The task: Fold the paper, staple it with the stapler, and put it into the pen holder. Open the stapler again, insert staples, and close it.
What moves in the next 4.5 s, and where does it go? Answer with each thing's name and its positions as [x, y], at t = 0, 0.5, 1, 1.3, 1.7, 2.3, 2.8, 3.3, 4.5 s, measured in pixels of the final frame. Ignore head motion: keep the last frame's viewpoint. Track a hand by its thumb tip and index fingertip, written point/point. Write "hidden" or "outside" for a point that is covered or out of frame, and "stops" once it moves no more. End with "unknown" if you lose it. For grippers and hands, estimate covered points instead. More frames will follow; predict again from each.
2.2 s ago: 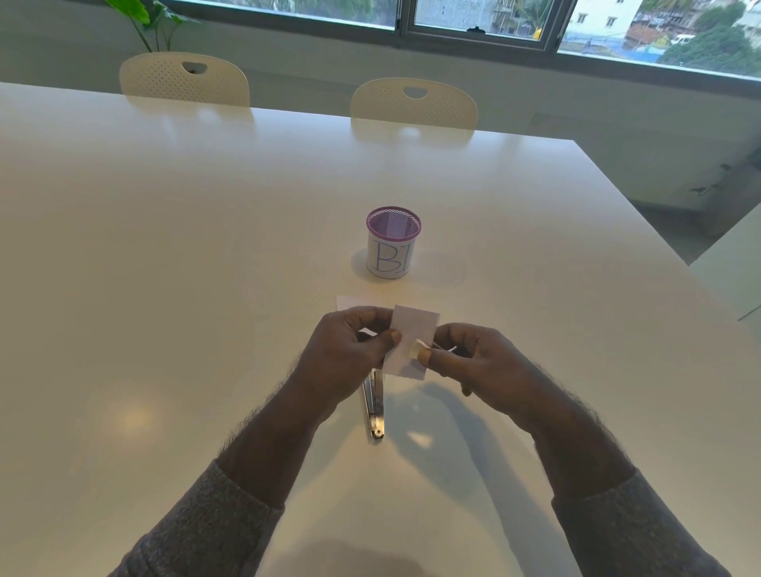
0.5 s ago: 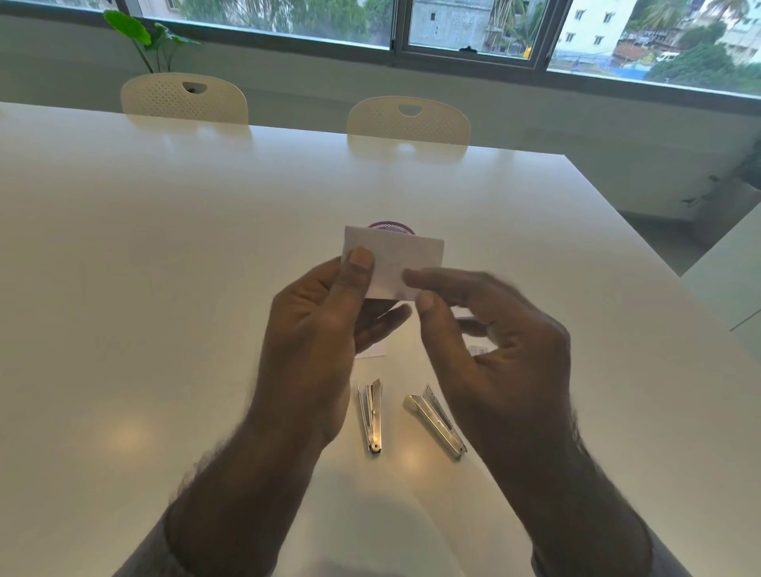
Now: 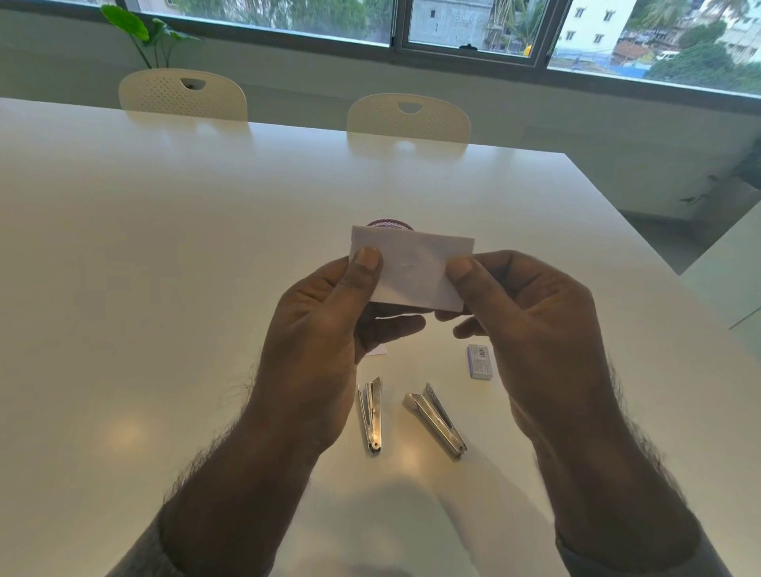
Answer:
pale pink paper: [411, 268] [399, 284] [384, 330] [410, 274] [391, 227] [383, 238] hidden hidden hidden
small metal stapler: [371, 415] [371, 415] [371, 415] [371, 415] [371, 415] [371, 415] [366, 411] [373, 376] [374, 404]
left hand: [373, 263]/[399, 246] [390, 306]/[406, 294] [353, 318]/[371, 312] [325, 347]/[315, 324] [329, 367]/[313, 334] [329, 366]/[314, 335] [330, 366]/[314, 335] [366, 359]/[357, 354] [369, 374]/[369, 372]
right hand: [462, 256]/[449, 259] [401, 326]/[395, 309] [411, 318]/[407, 312] [443, 272]/[434, 260] [412, 214]/[406, 214] [399, 236]/[388, 232] [349, 404]/[374, 374] [355, 380]/[375, 329] [382, 376]/[387, 360]

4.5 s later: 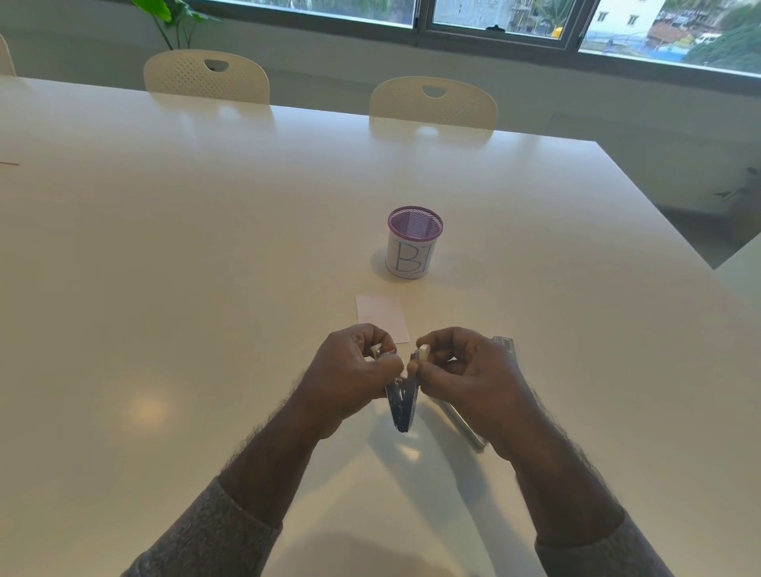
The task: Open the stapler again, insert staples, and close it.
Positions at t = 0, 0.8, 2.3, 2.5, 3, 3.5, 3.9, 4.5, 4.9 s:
small metal stapler: [402, 393] [386, 370] [404, 412] [397, 402] [396, 420] [391, 425] stops
small staple box: [504, 346] [504, 346] [504, 346] [504, 346] [504, 346] [504, 346] [504, 346] [479, 342] [407, 342]
left hand: [396, 362]/[396, 360] [369, 336]/[389, 321] [399, 368]/[422, 364] [394, 359]/[412, 352] [392, 368]/[394, 373] [389, 367]/[381, 352] [345, 353]/[334, 329] [353, 353]/[336, 317] [397, 339]/[400, 315]
right hand: [410, 364]/[415, 348] [428, 371]/[421, 357] [410, 374]/[409, 363] [406, 382]/[411, 374] [402, 403]/[400, 396] [390, 408]/[391, 395] [499, 359]/[496, 328] [472, 363]/[475, 306] [405, 371]/[407, 290]

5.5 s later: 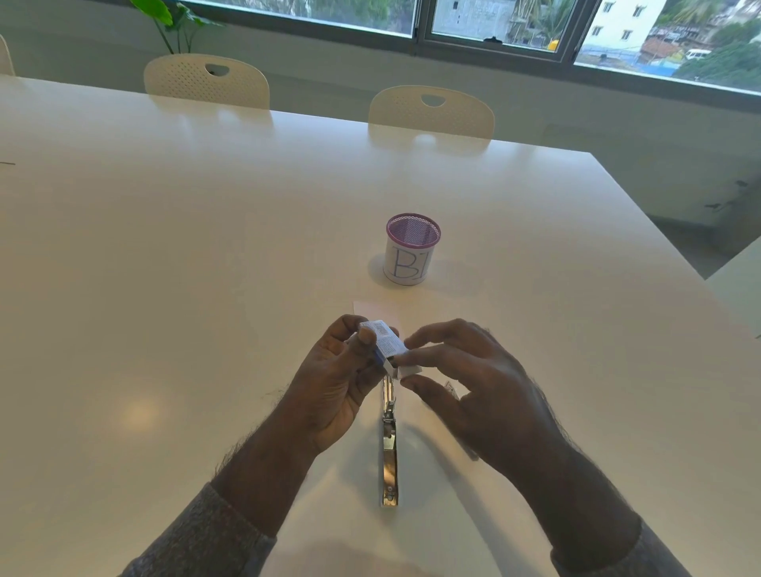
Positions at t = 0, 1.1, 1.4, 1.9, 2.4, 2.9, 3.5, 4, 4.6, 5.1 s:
small staple box: [385, 343] [392, 349] [390, 345] [391, 348] [395, 352] [395, 353] [398, 356] [393, 350] [403, 357] [439, 356]
strip of staples: hidden hidden hidden [448, 349] [464, 367] hidden hidden hidden hidden hidden
left hand: [372, 330]/[379, 326] [384, 343]/[380, 337] [382, 337]/[379, 333] [377, 337]/[380, 332] [376, 336]/[384, 336] [389, 347]/[390, 343] [390, 344]/[393, 342] [383, 339]/[389, 336] [399, 348]/[399, 338] [407, 354]/[405, 344]
right hand: [405, 377]/[401, 358] [416, 366]/[425, 372] [420, 365]/[431, 370] [454, 350]/[436, 336] [475, 382]/[443, 372] [422, 371]/[427, 377] [423, 366]/[429, 367] [425, 389]/[432, 375] [417, 383]/[422, 365] [448, 385]/[441, 333]

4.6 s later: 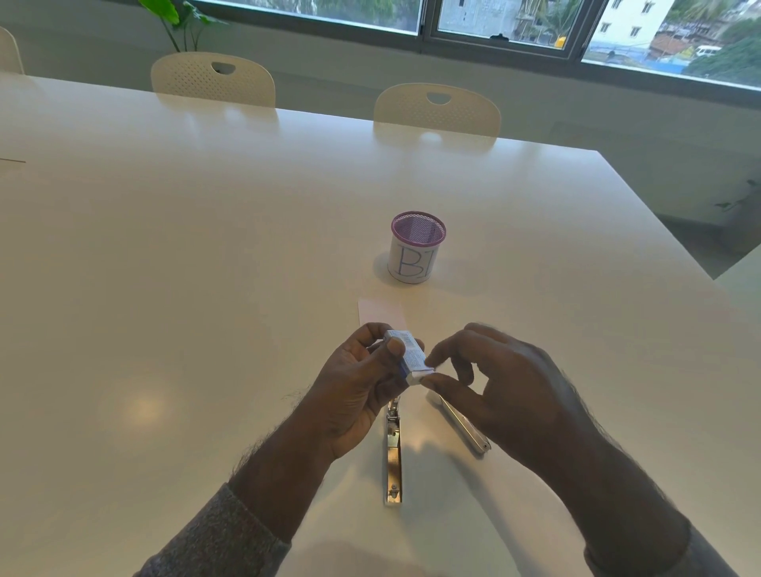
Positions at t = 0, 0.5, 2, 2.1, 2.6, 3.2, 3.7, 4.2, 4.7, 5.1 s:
small metal stapler: [392, 437] [392, 437] [394, 427] [397, 416] [393, 411] [395, 418] [406, 426] [412, 428] [416, 436] [408, 422]
small staple box: [409, 355] [446, 354] [498, 342] stops
strip of staples: hidden hidden hidden hidden hidden [432, 367] [406, 367] hidden hidden hidden
left hand: [405, 346]/[404, 336] [413, 352]/[410, 342] [358, 359]/[343, 322] [362, 354]/[351, 325] [384, 373]/[400, 353] [387, 380]/[405, 362] [398, 388]/[414, 381] [406, 388]/[423, 378] [412, 397]/[431, 386] [402, 380]/[421, 372]
right hand: [422, 380]/[428, 362] [453, 383]/[446, 332] [395, 392]/[394, 385] [397, 385]/[396, 376] [397, 382]/[396, 371] [435, 366]/[420, 354] [408, 366]/[396, 359] [411, 386]/[401, 381] [403, 381]/[411, 355] [407, 383]/[416, 375]

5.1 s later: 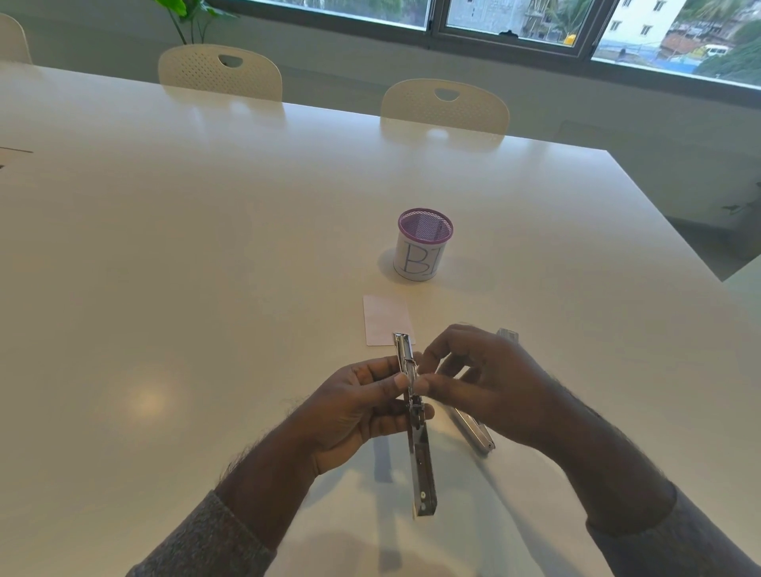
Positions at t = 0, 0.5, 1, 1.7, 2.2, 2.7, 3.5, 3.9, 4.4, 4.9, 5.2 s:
small metal stapler: [415, 420] [422, 425] [423, 419] [422, 416] [409, 385] [410, 385] [417, 377] [391, 387] [395, 382] [388, 393] [396, 409]
left hand: [409, 377]/[427, 370] [417, 382]/[436, 370] [416, 378]/[434, 363] [415, 374]/[433, 359] [393, 351]/[402, 342] [403, 366]/[416, 357] [408, 374]/[404, 370] [383, 366]/[396, 367] [381, 354]/[384, 348] [388, 339]/[379, 309] [391, 334]/[387, 325]
right hand: [414, 381]/[423, 373] [423, 364]/[418, 365] [421, 362]/[416, 356] [422, 367]/[411, 354] [427, 438]/[428, 399] [447, 371]/[448, 347] [411, 378]/[409, 367] [381, 381]/[390, 377] [385, 370]/[398, 371] [376, 389]/[397, 375] [396, 369]/[414, 359]

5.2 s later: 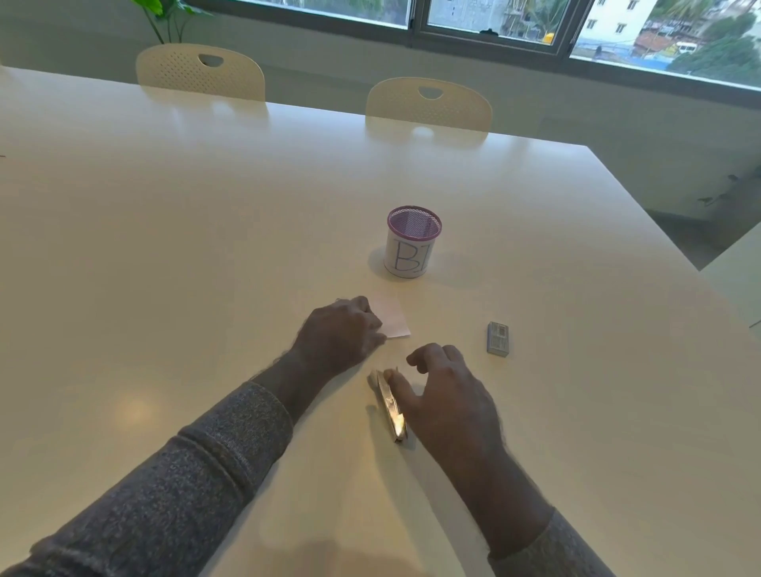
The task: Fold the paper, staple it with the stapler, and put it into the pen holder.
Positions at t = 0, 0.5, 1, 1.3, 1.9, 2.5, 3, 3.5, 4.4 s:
pale pink paper: [386, 318] [372, 282] [382, 302] [371, 314] [364, 316] [371, 332] [372, 336] [322, 314] [373, 334]
small metal stapler: [389, 406] [389, 406] [389, 406] [389, 406] [389, 406] [389, 406] [389, 406] [384, 390] [405, 347]
left hand: [384, 332]/[379, 323] [341, 281]/[341, 291] [347, 325]/[347, 319] [362, 330]/[367, 323] [358, 326]/[361, 314] [369, 310]/[367, 309] [365, 311]/[366, 305] [313, 319]/[317, 307] [356, 334]/[363, 311]
right hand: [391, 366]/[408, 355] [425, 333]/[428, 332] [410, 309]/[409, 309] [396, 327]/[395, 318] [391, 326]/[390, 312] [391, 335]/[389, 342] [392, 337]/[391, 342] [370, 392]/[390, 359] [392, 355]/[391, 339]

